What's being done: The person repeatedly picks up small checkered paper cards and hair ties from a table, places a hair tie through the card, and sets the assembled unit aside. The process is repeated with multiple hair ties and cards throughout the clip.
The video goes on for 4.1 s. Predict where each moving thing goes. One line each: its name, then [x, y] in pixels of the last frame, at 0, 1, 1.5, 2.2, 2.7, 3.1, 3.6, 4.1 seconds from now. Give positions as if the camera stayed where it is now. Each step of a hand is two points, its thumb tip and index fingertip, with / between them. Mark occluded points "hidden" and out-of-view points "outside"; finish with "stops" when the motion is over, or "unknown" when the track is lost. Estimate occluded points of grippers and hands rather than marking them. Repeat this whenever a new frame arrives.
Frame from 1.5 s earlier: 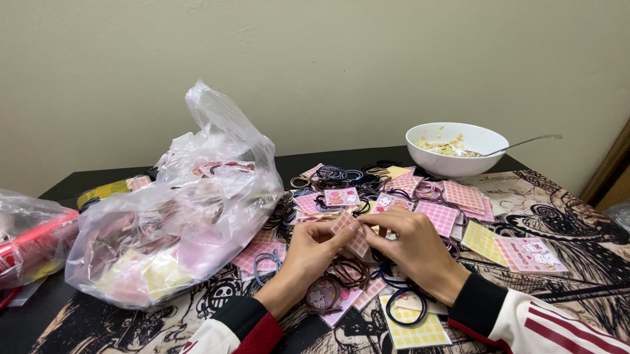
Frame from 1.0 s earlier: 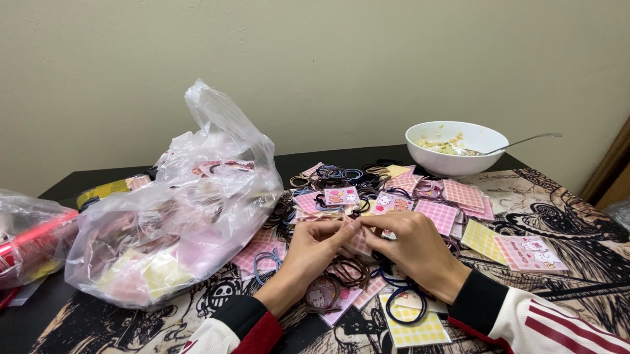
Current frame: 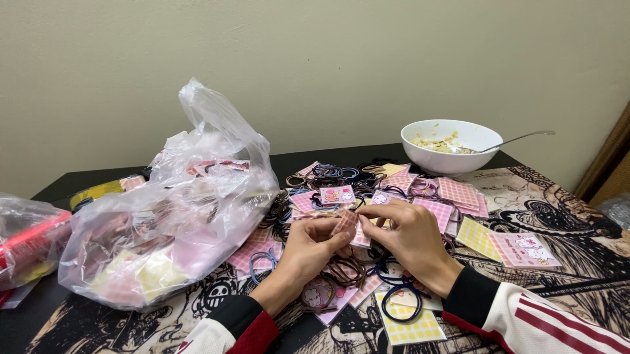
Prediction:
peach checkered card pouch: [350, 226] [355, 227] [357, 228] [354, 224] [327, 206] [328, 211] [326, 216] [316, 217]
left hand: [352, 233]/[358, 220] [355, 235]/[360, 220] [355, 236]/[360, 219] [356, 233]/[360, 221] [324, 203]/[329, 211] [344, 204]/[342, 219] [348, 218]/[338, 217] [342, 216]/[331, 213]
right hand: [357, 217]/[355, 211] [363, 211]/[360, 205] [366, 208]/[362, 202] [374, 203]/[369, 194] [367, 208]/[362, 198] [365, 211]/[360, 205] [373, 219]/[370, 210] [375, 240]/[378, 236]

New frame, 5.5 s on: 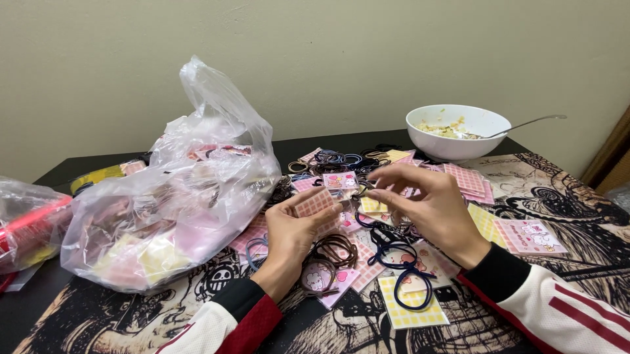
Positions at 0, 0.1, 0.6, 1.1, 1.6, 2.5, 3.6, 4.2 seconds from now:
peach checkered card pouch: [316, 206] [315, 206] [329, 208] [333, 210] [333, 210] [322, 206] [343, 196] [348, 196]
gray-brown hair ties: hidden hidden [354, 223] [372, 213] [370, 210] [360, 196] [369, 201] [367, 202]
left hand: [344, 209]/[324, 186] [342, 209]/[322, 187] [358, 214]/[340, 186] [368, 220]/[347, 186] [368, 220]/[348, 189] [356, 204]/[346, 193] [355, 196]/[351, 197] [354, 197]/[352, 199]
right hand: [373, 195]/[369, 180] [373, 198]/[366, 168] [357, 212]/[354, 195] [358, 211]/[365, 198] [359, 207]/[362, 205] [390, 176]/[365, 191] [354, 217]/[353, 209] [353, 215]/[348, 209]

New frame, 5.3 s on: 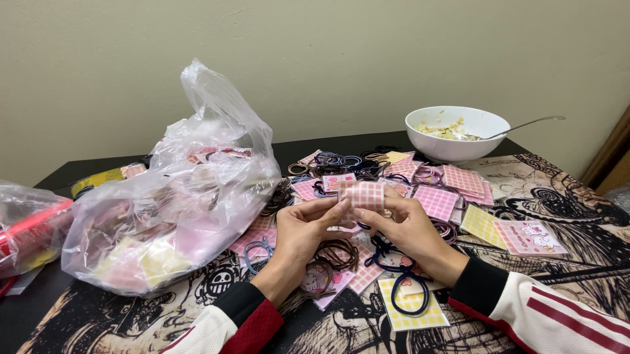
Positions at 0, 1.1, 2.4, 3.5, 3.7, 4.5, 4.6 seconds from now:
peach checkered card pouch: [361, 197] [356, 190] [349, 192] [361, 203] [361, 202] [366, 199] [366, 199]
left hand: [349, 201]/[344, 199] [354, 208]/[336, 190] [322, 171]/[332, 180] [356, 201]/[353, 194] [356, 198]/[351, 187] [340, 189]/[334, 192] [340, 187]/[335, 190]
right hand: [355, 217]/[353, 220] [375, 189]/[390, 159] [368, 194]/[366, 192] [379, 172]/[374, 185] [375, 178]/[373, 181] [379, 175]/[378, 175] [381, 174]/[379, 174]

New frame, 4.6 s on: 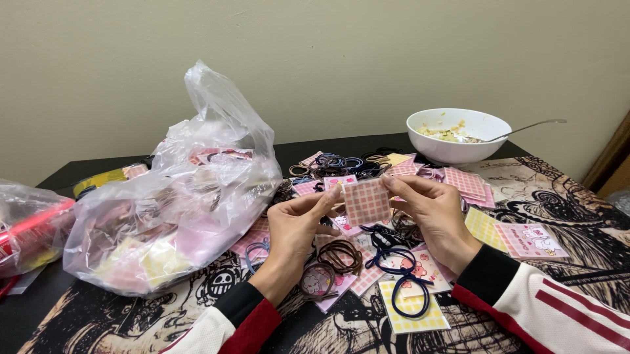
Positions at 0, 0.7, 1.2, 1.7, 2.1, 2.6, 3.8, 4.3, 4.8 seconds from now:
peach checkered card pouch: [367, 202] [362, 203] [358, 202] [359, 205] [360, 205] [356, 204] [346, 215] [341, 208] [267, 151]
left hand: [341, 189]/[336, 192] [344, 195]/[336, 193] [341, 190]/[331, 189] [340, 191]/[331, 189] [343, 193]/[332, 189] [338, 192]/[327, 189] [355, 196]/[349, 198] [325, 187]/[331, 182] [306, 182]/[327, 200]
right hand: [382, 177]/[380, 177] [378, 185]/[376, 180] [376, 188]/[376, 179] [374, 189]/[374, 182] [377, 189]/[382, 172] [369, 190]/[368, 187] [363, 198]/[358, 195] [365, 201]/[359, 199] [294, 163]/[291, 147]

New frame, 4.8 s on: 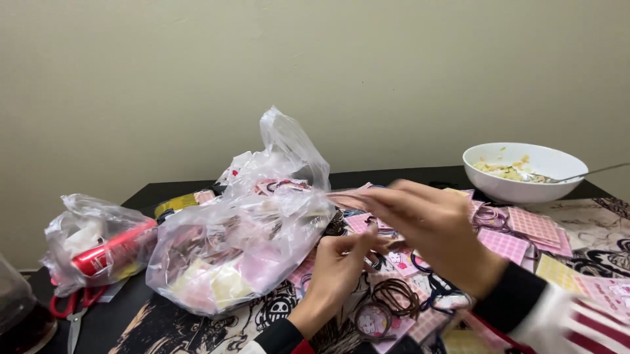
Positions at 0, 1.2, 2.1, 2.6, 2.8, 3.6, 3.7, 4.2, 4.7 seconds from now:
pink checkered card pouch: hidden [449, 227] [438, 229] [403, 258] [405, 262] [409, 262] [410, 265] [416, 268] [421, 261]
left hand: [375, 226]/[391, 243] [405, 269]/[408, 266] [412, 268]/[418, 265] [417, 264]/[412, 257] [418, 258]/[416, 260] [414, 258]/[419, 271] [416, 259]/[421, 273] [425, 266]/[428, 285] [423, 266]/[423, 294]
right hand: [370, 211]/[367, 195] [446, 260]/[447, 252] [452, 233]/[445, 223] [428, 256]/[430, 234] [431, 257]/[425, 244] [425, 263]/[419, 236] [424, 263]/[415, 247] [427, 260]/[422, 252] [439, 244]/[436, 235]

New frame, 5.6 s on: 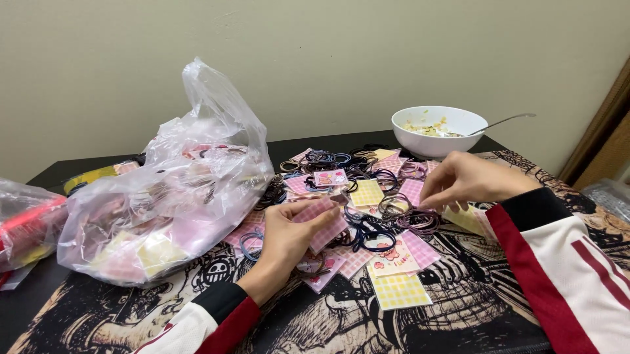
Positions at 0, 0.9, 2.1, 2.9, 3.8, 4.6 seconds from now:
light pink hair ties: [418, 219] [407, 224] [351, 192] [347, 195] [347, 193] [353, 192]
right hand: [422, 210]/[419, 207] [419, 231]/[422, 227] [344, 211]/[344, 192] [346, 207]/[347, 194] [353, 204]/[350, 198] [347, 209]/[348, 200]

